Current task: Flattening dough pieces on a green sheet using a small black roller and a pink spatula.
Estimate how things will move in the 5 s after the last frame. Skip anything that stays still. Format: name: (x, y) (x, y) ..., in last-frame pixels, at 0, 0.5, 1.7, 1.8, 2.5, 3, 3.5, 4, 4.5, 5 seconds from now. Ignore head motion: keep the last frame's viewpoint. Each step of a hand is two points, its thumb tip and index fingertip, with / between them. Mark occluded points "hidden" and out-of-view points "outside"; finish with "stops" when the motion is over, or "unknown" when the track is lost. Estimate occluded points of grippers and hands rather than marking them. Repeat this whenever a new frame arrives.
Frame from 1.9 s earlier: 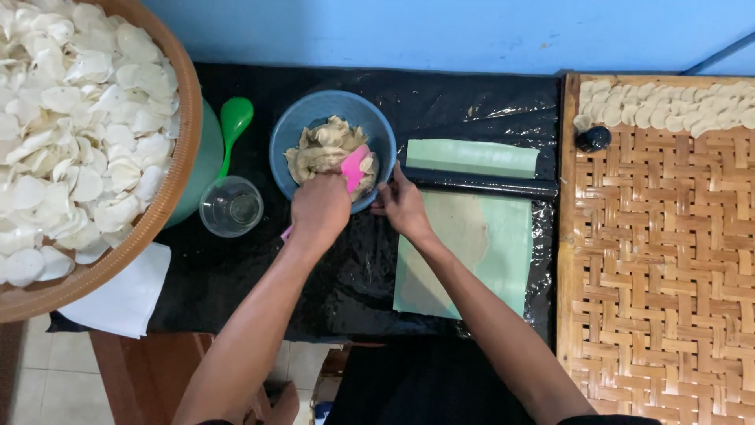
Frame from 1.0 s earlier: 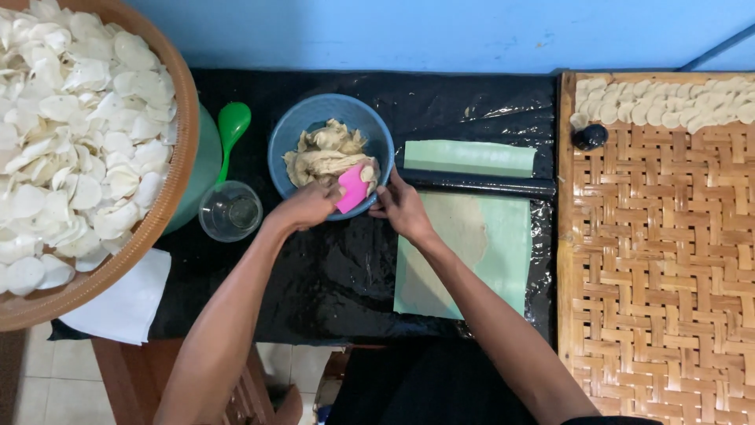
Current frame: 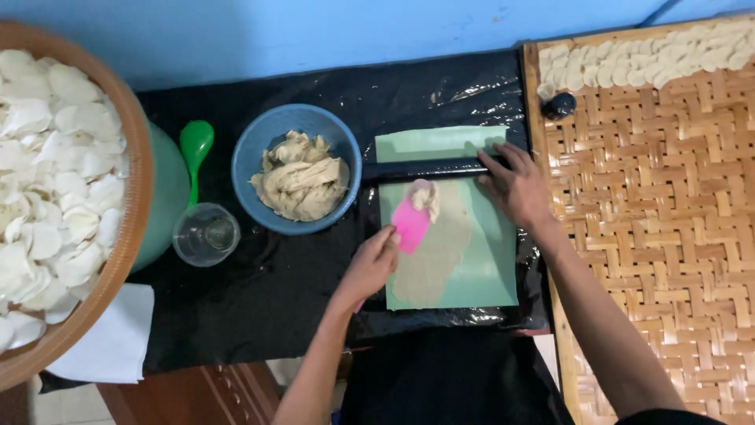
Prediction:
pink spatula: (402, 237) (435, 226) (451, 234) (447, 233) (295, 187) (292, 194) stops
black roller: (436, 169) (427, 151) (429, 144) (425, 144) (439, 141) (449, 217) (443, 220) (442, 244) (443, 256) (440, 208)
small lump of dough: (427, 201) (472, 199) (481, 207) (479, 208) (472, 215) stops
left hand: (399, 236)/(401, 233) (429, 243)/(444, 210) (448, 260)/(448, 220) (445, 259)/(444, 222) (311, 207)/(292, 182) (448, 229)/(456, 200) (454, 229)/(443, 189) (442, 278)/(439, 237) (440, 266)/(446, 243) (444, 217)/(451, 186)
right hand: (483, 178)/(481, 152) (475, 145)/(470, 121) (478, 143)/(476, 116) (477, 143)/(475, 116) (486, 158)/(491, 128) (496, 229)/(499, 198) (485, 211)/(499, 179) (495, 268)/(504, 234) (488, 260)/(499, 241) (489, 205)/(501, 173)

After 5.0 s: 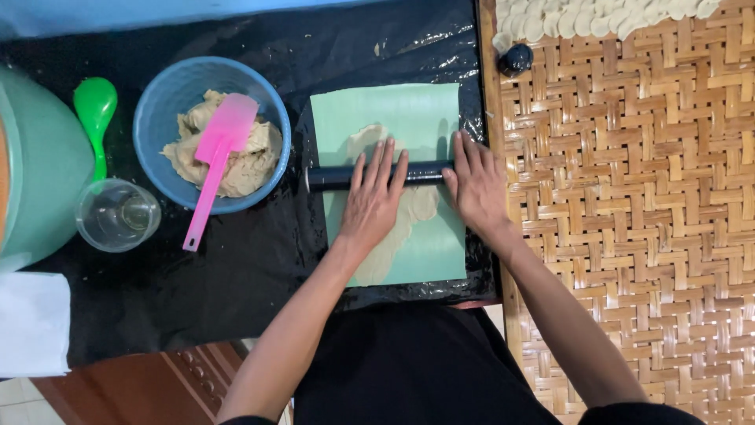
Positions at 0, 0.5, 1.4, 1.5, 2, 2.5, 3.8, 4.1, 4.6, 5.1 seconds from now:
black roller: (395, 175) (404, 208) (402, 204) (399, 196) (399, 216) (396, 215) (389, 180) (386, 175) (388, 210) (381, 166)
left hand: (398, 185)/(404, 151) (395, 241)/(408, 211) (418, 191)/(395, 156) (417, 172)/(397, 134) (415, 222)/(392, 181) (390, 228)/(394, 204) (407, 199)/(403, 167) (402, 191)/(395, 159) (403, 223)/(393, 192) (405, 134)/(375, 95)
right hand: (446, 170)/(458, 135) (467, 235)/(464, 198) (445, 188)/(454, 155) (444, 168)/(454, 135) (440, 214)/(460, 178) (439, 221)/(453, 189) (425, 122)/(423, 99) (439, 128)/(444, 98) (436, 208)/(449, 180) (429, 123)/(440, 88)

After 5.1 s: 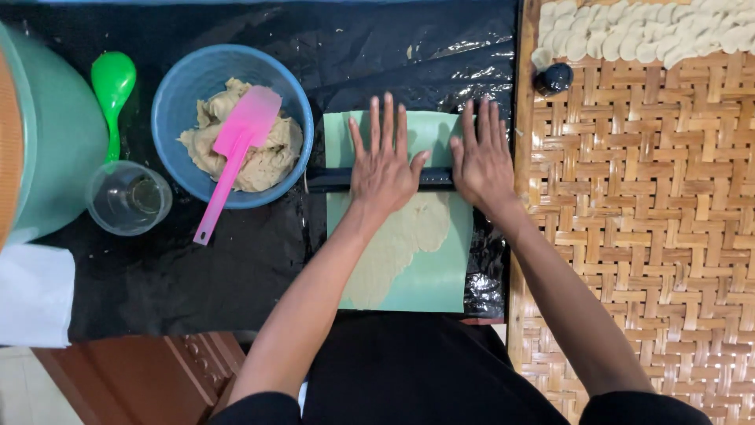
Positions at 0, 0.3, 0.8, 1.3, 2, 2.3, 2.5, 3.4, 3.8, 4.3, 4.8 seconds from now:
black roller: (399, 179) (398, 164) (405, 168) (394, 196) (404, 165) (398, 178) (397, 177) (405, 158) (405, 179) (401, 212) (399, 246)
left hand: (427, 149)/(399, 104) (415, 103)/(380, 63) (410, 187)/(410, 152) (402, 215)/(399, 183) (421, 132)/(392, 87) (417, 166)/(392, 124) (418, 180)/(392, 137) (411, 178)/(406, 146) (422, 170)/(398, 142) (402, 228)/(388, 186) (401, 266)/(389, 233)
right hand: (454, 139)/(470, 102) (464, 93)/(481, 63) (489, 74)/(494, 54) (435, 165)/(454, 127) (461, 101)/(472, 80) (455, 135)/(477, 103) (454, 148)/(477, 115) (466, 98)/(471, 86) (447, 135)/(477, 101) (448, 218)/(475, 183) (448, 263)/(460, 236)

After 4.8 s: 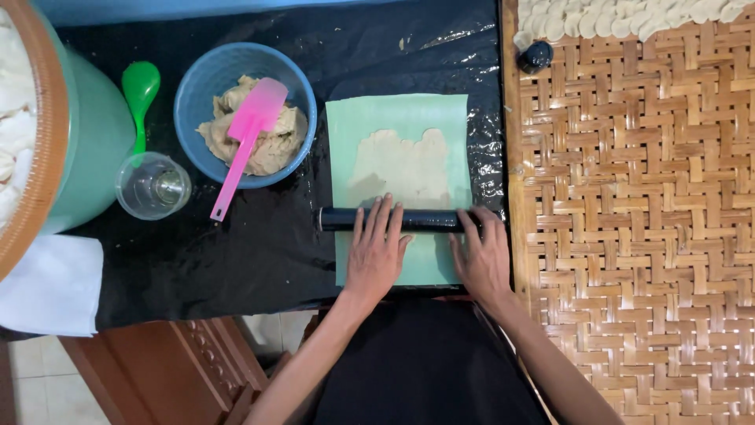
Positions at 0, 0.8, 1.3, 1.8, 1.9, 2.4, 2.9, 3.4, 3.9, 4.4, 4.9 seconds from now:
pink spatula: (248, 143) (248, 143) (248, 143) (248, 143) (248, 143) (248, 143) (255, 158) (269, 111) (269, 143) (278, 150) (380, 190)
black roller: (407, 221) (406, 180) (407, 226) (402, 226) (360, 201) (324, 188) stops
small lump of dough: hidden hidden hidden hidden hidden hidden hidden hidden hidden (295, 93) (407, 133)
left hand: (410, 238)/(397, 206) (412, 133)/(381, 97) (405, 243)/(392, 205) (391, 247)/(381, 219) (364, 230)/(343, 207) (280, 189)/(255, 178) (255, 164)/(253, 152) (294, 98)/(295, 103) (281, 108)/(272, 121) (274, 123)/(279, 136) (379, 191)/(380, 189)
right hand: (455, 235)/(465, 208) (451, 125)/(474, 92) (454, 239)/(475, 204) (421, 287)/(426, 246) (413, 296)/(409, 268) (392, 253)/(394, 235) (317, 126)/(322, 96) (321, 127)/(322, 96) (316, 126)/(316, 99) (315, 130)/(316, 101) (458, 209)/(484, 171)

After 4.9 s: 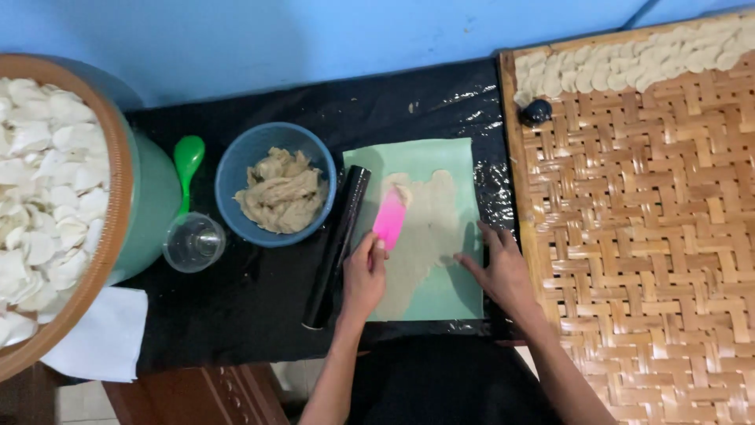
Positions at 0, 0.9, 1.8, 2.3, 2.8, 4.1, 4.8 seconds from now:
pink spatula: (381, 242) (398, 233) (302, 211) (270, 211) stops
black roller: (336, 247) (336, 247) (336, 247) (335, 255) (373, 253) (405, 251) (409, 215)
small lump of dough: (400, 192) (472, 220) (455, 223) (455, 223) (455, 223) (455, 223) hidden
left hand: (380, 243)/(382, 240) (398, 245)/(429, 225) (313, 215)/(299, 189) (350, 258)/(337, 244) (380, 267)/(367, 234) (418, 263)/(420, 235) (434, 203)/(412, 167)
right hand: (459, 258)/(482, 221) (461, 291)/(490, 236) (460, 288)/(491, 234) (456, 294)/(486, 237) (457, 276)/(471, 240) (472, 249)/(472, 230) (457, 183)/(469, 154)

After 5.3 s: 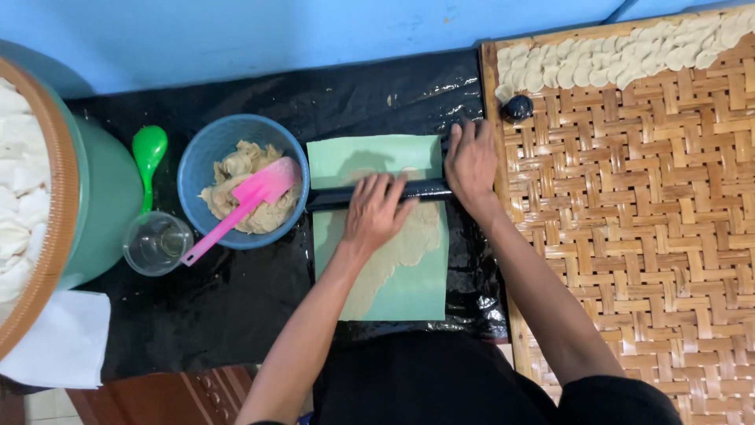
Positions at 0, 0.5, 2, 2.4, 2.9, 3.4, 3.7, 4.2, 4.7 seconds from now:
black roller: (390, 192) (390, 225) (392, 257) (390, 234) (390, 203) (395, 176) (392, 175) (392, 193) (394, 187)
left hand: (410, 193)/(398, 169) (412, 241)/(406, 212) (384, 278)/(391, 251) (400, 249)/(397, 224) (412, 198)/(392, 164) (408, 129)/(382, 96) (408, 173)/(394, 155) (406, 204)/(395, 183) (408, 182)/(389, 148)
right hand: (456, 127)/(463, 120) (442, 209)/(455, 181) (446, 279)/(454, 247) (448, 243)/(454, 219) (433, 187)/(444, 160) (436, 117)/(451, 93) (446, 106)/(460, 88) (445, 168)/(452, 154) (437, 176)/(454, 144)

